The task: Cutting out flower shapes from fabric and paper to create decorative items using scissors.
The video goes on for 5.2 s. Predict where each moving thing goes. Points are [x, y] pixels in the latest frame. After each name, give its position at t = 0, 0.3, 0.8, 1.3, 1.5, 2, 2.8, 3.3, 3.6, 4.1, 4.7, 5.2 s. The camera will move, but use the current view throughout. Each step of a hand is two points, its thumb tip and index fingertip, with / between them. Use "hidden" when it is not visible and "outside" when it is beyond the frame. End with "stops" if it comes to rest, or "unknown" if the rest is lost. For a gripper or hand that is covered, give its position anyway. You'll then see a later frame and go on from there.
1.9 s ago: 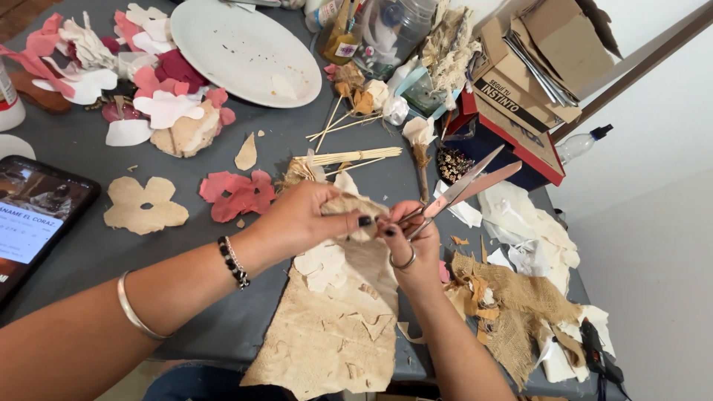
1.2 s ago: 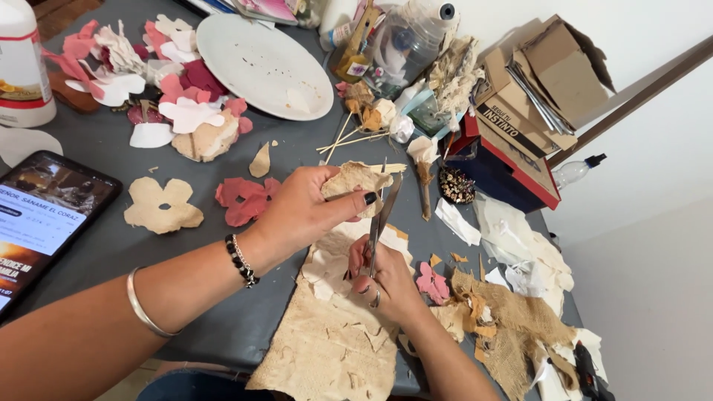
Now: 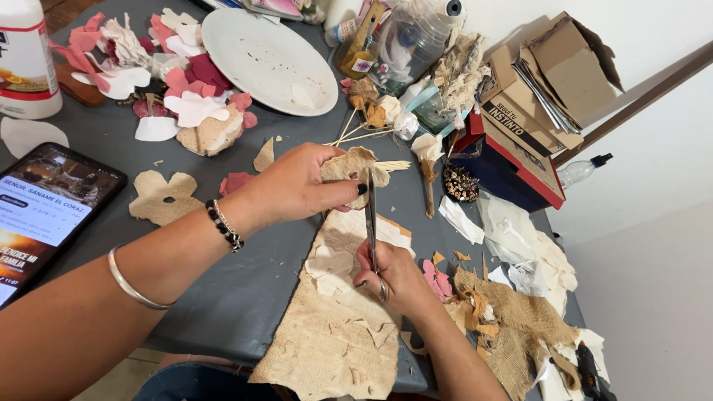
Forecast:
metal scissors: [371, 223] [369, 228] [370, 227] [378, 226] [380, 227] [383, 203] [386, 202] [385, 211] [396, 220] [427, 213] [442, 216] [439, 217]
beige fabric flower: [354, 173] [351, 174] [349, 173] [359, 202] [364, 204] [377, 218] [380, 220] [371, 215] [365, 213] [361, 249] [366, 224] [359, 226]
left hand: [363, 191]/[360, 183] [351, 192]/[346, 191] [359, 193]/[347, 193] [374, 180]/[367, 179] [369, 182]/[369, 183] [372, 197]/[368, 199] [372, 201]/[367, 203] [366, 193]/[368, 192] [370, 195]/[373, 185] [376, 256]/[390, 202] [363, 219]/[367, 215] [381, 233]/[376, 228]
right hand: [350, 283]/[365, 271] [351, 282]/[365, 271] [355, 285]/[371, 272] [361, 288]/[371, 272] [365, 292]/[371, 274] [363, 285]/[362, 269] [360, 281]/[362, 272] [359, 276]/[371, 269] [374, 273]/[373, 272] [381, 245]/[386, 231] [390, 231]/[397, 213] [381, 237]/[396, 223]

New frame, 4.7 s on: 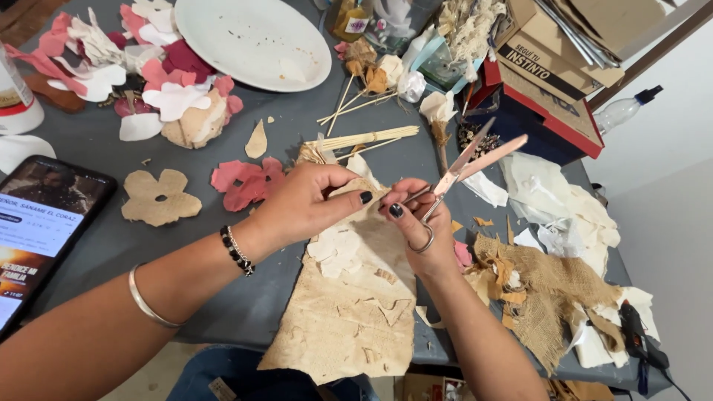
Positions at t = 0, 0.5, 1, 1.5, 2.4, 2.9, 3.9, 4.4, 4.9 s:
metal scissors: [447, 183] [444, 185] [387, 199] [376, 198] [376, 202] [370, 200] [431, 193] [451, 181] [439, 183]
beige fabric flower: [363, 200] [356, 203] [353, 182] [343, 196] [340, 194] [318, 183] [353, 220] [374, 198] [363, 189]
left hand: [358, 196]/[364, 190] [376, 209]/[372, 204] [359, 177]/[359, 172] [358, 185]/[360, 178] [351, 178]/[354, 169] [346, 175]/[342, 178] [354, 235]/[367, 207] [369, 193]/[369, 184] [362, 183]/[358, 191]
right hand: [390, 206]/[397, 185] [382, 212]/[398, 196] [372, 272]/[358, 236] [355, 271]/[356, 246] [350, 261]/[367, 248] [354, 256]/[375, 256] [372, 232]/[383, 210] [393, 207]/[402, 197] [384, 208]/[392, 197]

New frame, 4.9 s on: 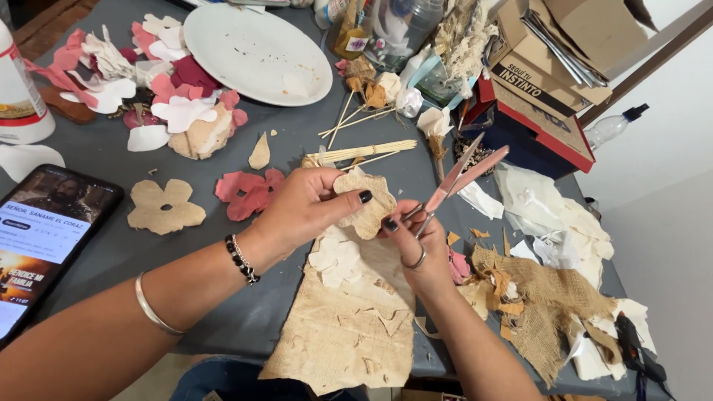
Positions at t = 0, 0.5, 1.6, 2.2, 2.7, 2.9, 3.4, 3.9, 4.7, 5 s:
metal scissors: [439, 196] [448, 201] [452, 202] [375, 221] [376, 218] [373, 216] [373, 217] [373, 216] [372, 231] [372, 229]
beige fabric flower: [365, 202] [370, 222] [369, 212] [355, 155] [369, 175] [363, 167] [360, 165] [357, 166] [356, 176] [356, 179]
left hand: [365, 195]/[361, 203] [367, 215]/[352, 230] [382, 231]/[381, 197] [345, 173]/[336, 149] [363, 194]/[355, 169] [358, 183]/[355, 162] [351, 180]/[351, 155] [352, 181]/[349, 157] [348, 175]/[353, 174] [350, 180]/[351, 181]
right hand: [385, 220]/[392, 209] [391, 221]/[401, 206] [394, 215]/[405, 207] [363, 289]/[364, 261] [355, 281]/[364, 261] [348, 274]/[366, 263] [350, 272]/[368, 266] [349, 274]/[368, 268] [374, 302]/[367, 272] [372, 299]/[368, 271]

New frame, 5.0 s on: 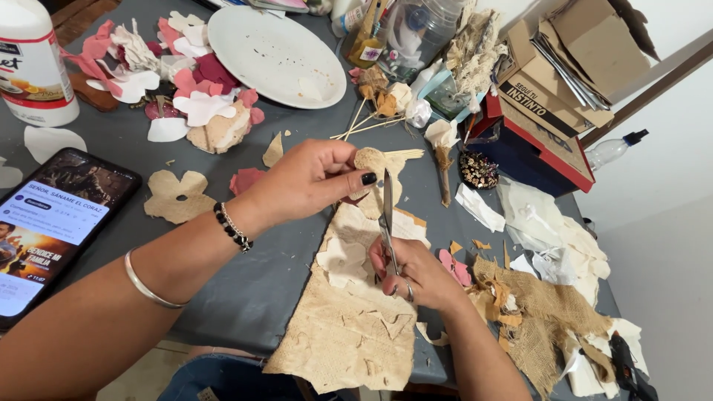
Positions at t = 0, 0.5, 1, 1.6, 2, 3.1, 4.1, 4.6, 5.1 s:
metal scissors: [385, 228] [387, 228] [385, 222] [382, 218] [397, 233] [374, 240] [465, 207] [456, 234] [401, 203]
beige fabric flower: [375, 178] [373, 176] [367, 172] [360, 167] [339, 170] [166, 271] stops
beige fabric flower: [179, 197] [179, 197] [179, 197] [179, 197] [179, 197] [179, 197] [179, 197] [188, 210] [335, 239]
beige fabric petal scrap: hidden hidden hidden hidden hidden [152, 308] [245, 278] [297, 252] [297, 252]
left hand: [370, 179]/[370, 180] [375, 200]/[354, 196] [371, 192]/[348, 191] [370, 188]/[347, 188] [354, 193]/[349, 185] [144, 303]/[134, 282] [240, 266]/[234, 277] [183, 198]/[176, 189] [310, 228]/[316, 230]
right hand: [384, 294]/[378, 269] [385, 294]/[375, 262] [372, 284]/[384, 265] [371, 278]/[385, 265] [399, 286]/[384, 260] [321, 297]/[328, 279] [436, 217]/[425, 207] [426, 256]/[416, 241] [345, 233]/[373, 226]

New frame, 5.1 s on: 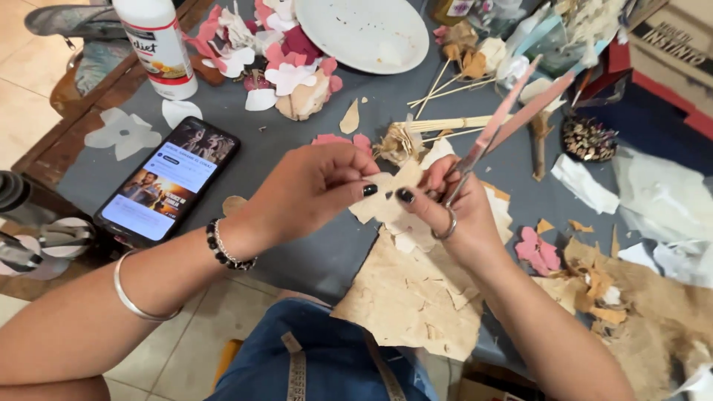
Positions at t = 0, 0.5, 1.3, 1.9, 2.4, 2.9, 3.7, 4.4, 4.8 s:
metal scissors: [468, 165] [485, 161] [406, 193] [405, 194] [403, 190] [403, 203] [401, 189] [390, 188] [414, 187]
beige fabric flower: [388, 195] [391, 184] [378, 136] [382, 153] [376, 151] [375, 103] [378, 133] [366, 131] [337, 134]
left hand: [367, 185]/[372, 188] [360, 193]/[366, 181] [355, 152]/[385, 131] [352, 162]/[399, 146] [355, 161]/[394, 141] [340, 121]/[368, 83] [360, 161]/[376, 141] [343, 159]/[352, 143] [317, 150]/[328, 140]
right hand: [405, 193]/[435, 189] [416, 186]/[440, 181] [390, 261]/[410, 236] [391, 260]/[416, 245] [388, 252]/[420, 244] [414, 283]/[405, 258] [390, 256]/[403, 243] [378, 254]/[406, 248] [418, 247]/[416, 242]

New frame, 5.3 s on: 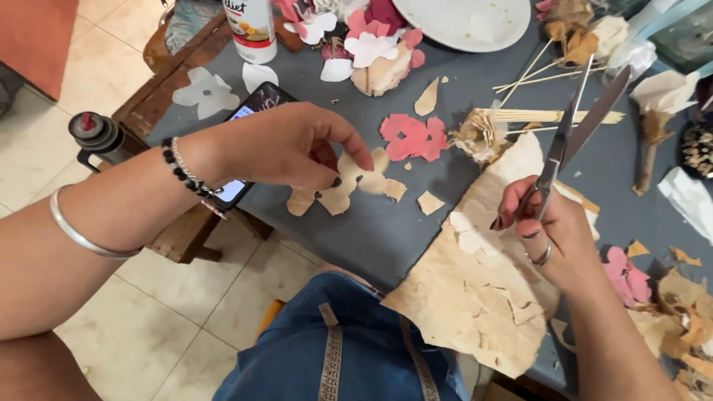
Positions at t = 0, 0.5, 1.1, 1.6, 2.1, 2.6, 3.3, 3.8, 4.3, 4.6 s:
metal scissors: [548, 176] [586, 161] [565, 163] [581, 132] [575, 118] [584, 129] [431, 150] stops
beige fabric flower: [359, 173] [340, 172] [320, 171] stops
pink fabric flower cutouts: [413, 137] [413, 137] [424, 145] [479, 178] [456, 177] [457, 186] [431, 203] [459, 208] [465, 214] [464, 195]
beige fabric petal scrap: [394, 189] [402, 193] [420, 198] [420, 198] hidden hidden hidden hidden hidden hidden
left hand: [327, 181]/[364, 170] [390, 189]/[396, 184] [393, 139]/[398, 111] [432, 157]/[441, 160] [418, 156]/[419, 168] [431, 181]/[436, 160] [396, 190]/[418, 183] [437, 196]/[429, 209] [444, 195]/[437, 201] [457, 207]/[460, 198]
right hand: [519, 227]/[505, 206] [549, 203]/[529, 194] [508, 207]/[512, 200] [481, 168]/[503, 146] [483, 157]/[499, 145] [488, 168]/[509, 152] [442, 236]/[458, 153] [488, 204]/[474, 195] [487, 212]/[477, 204] [475, 208]/[478, 193]

